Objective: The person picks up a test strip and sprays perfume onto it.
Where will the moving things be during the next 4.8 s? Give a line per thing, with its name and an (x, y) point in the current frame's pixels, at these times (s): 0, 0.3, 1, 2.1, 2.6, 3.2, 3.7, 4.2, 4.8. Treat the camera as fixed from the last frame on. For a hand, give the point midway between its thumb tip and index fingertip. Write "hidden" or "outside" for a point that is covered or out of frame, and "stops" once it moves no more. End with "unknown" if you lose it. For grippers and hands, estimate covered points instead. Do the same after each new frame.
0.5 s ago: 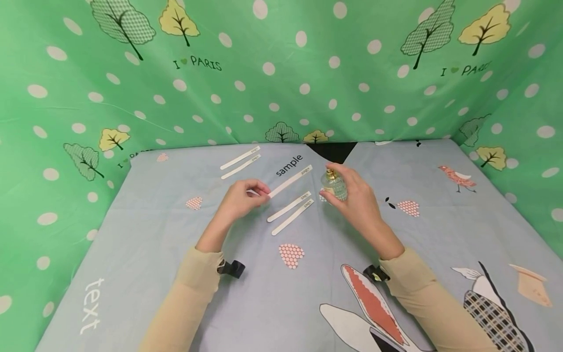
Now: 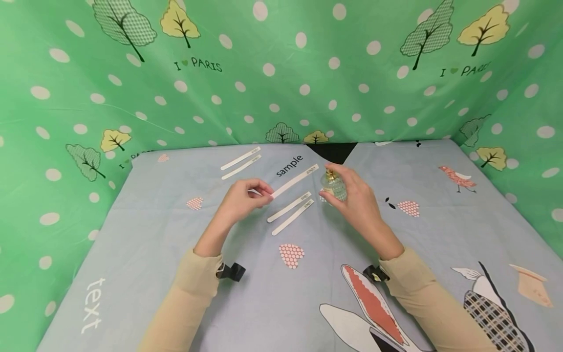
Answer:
white paper test strip: (294, 181) (297, 182) (284, 177) (257, 170) (249, 170) stops
left hand: (268, 197) (271, 198) (259, 193) (234, 184) (229, 182) (225, 182) (224, 180) (235, 185) (253, 194)

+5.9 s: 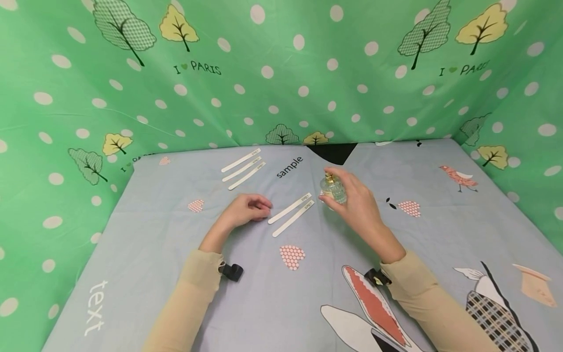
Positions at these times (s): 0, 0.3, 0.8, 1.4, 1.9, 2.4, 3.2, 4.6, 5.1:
white paper test strip: (289, 208) (290, 208) (292, 209) (289, 193) (292, 182) (286, 178) (264, 173) (250, 183) (250, 183)
left hand: (266, 212) (268, 218) (269, 222) (266, 205) (268, 198) (263, 196) (241, 191) (227, 194) (231, 198)

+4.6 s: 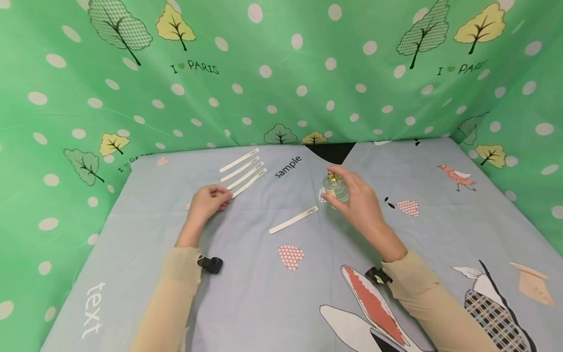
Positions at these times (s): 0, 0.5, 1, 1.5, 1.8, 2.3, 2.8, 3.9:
white paper test strip: (294, 219) (294, 219) (294, 219) (294, 219) (294, 220) (292, 209) (292, 193) (264, 189)
left hand: (225, 195) (230, 198) (255, 208) (270, 226) (270, 231) (267, 222) (268, 209) (244, 205)

